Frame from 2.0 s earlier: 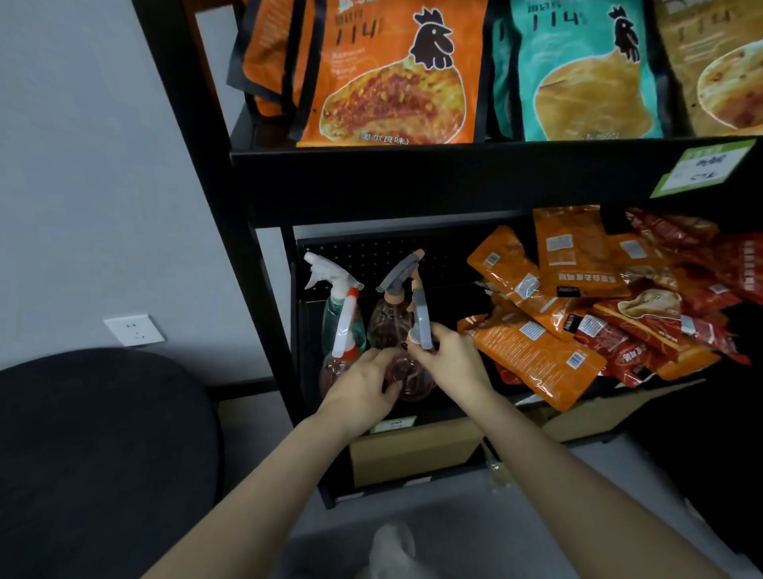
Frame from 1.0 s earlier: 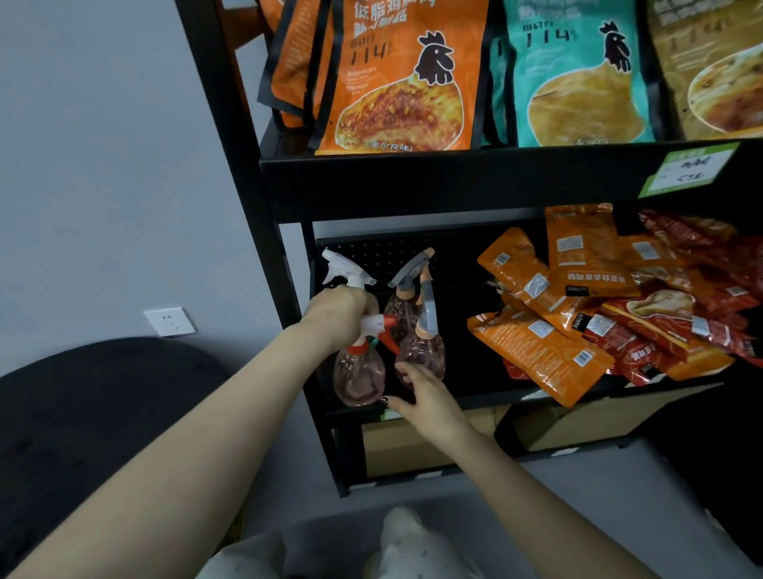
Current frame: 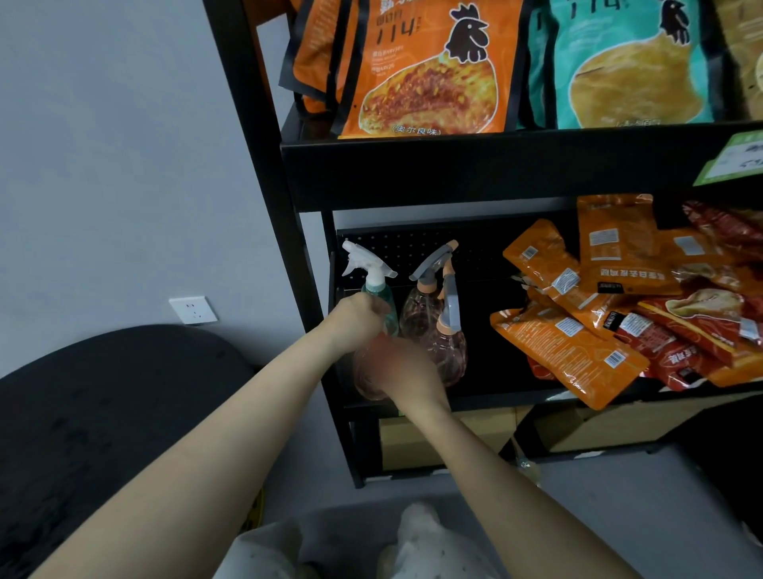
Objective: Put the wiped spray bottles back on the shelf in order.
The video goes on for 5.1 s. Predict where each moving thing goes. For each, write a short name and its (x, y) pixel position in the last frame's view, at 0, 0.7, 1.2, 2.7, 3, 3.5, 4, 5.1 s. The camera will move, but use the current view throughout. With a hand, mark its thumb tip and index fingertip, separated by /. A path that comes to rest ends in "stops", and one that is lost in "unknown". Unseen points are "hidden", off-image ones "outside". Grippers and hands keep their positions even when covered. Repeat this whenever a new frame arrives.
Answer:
pink spray bottle with gray and peach trigger: (446, 345) (446, 345) (445, 346) (429, 356) stops
green spray bottle with white trigger: (380, 297) (380, 297) (380, 297) (380, 297) (390, 304) (393, 303) (379, 305) (380, 315)
left hand: (372, 313)/(389, 305) (384, 316)/(386, 307) (418, 298)/(470, 279) (392, 316)/(389, 307) (366, 267)/(375, 250) (379, 253)/(372, 251) (363, 258)/(367, 265) (421, 261)/(429, 261)
right hand: (369, 377)/(388, 338) (388, 372)/(397, 334) (442, 374)/(464, 352) (426, 369)/(429, 329) (432, 382)/(442, 325) (428, 373)/(437, 327) (429, 374)/(435, 326) (425, 317)/(434, 281)

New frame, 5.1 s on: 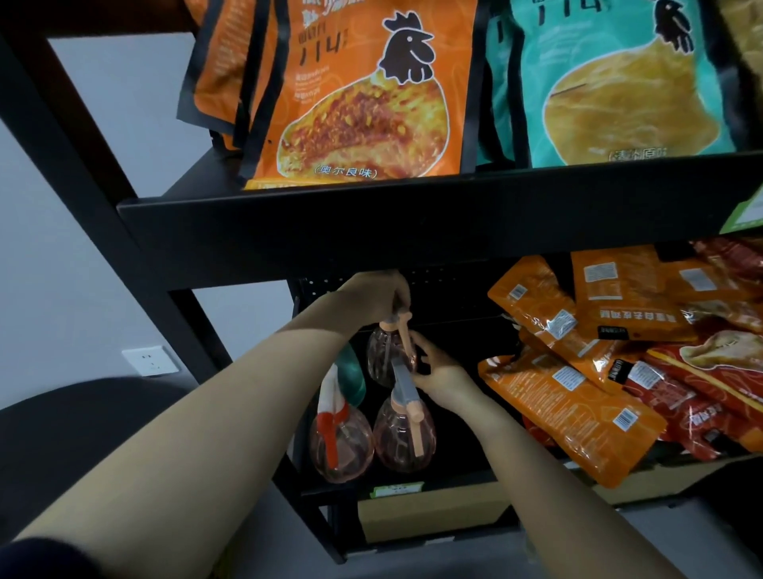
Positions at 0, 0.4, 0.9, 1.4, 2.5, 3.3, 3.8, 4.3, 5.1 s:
left hand: (392, 309)/(401, 308) (389, 314)/(399, 316) (387, 310)/(401, 310) (397, 326)/(399, 280) outside outside outside outside (395, 570)/(408, 531)
right hand: (400, 372)/(411, 328) (392, 361)/(401, 329) (396, 360)/(400, 328) (414, 343)/(424, 298) outside outside outside outside (459, 553)/(447, 523)

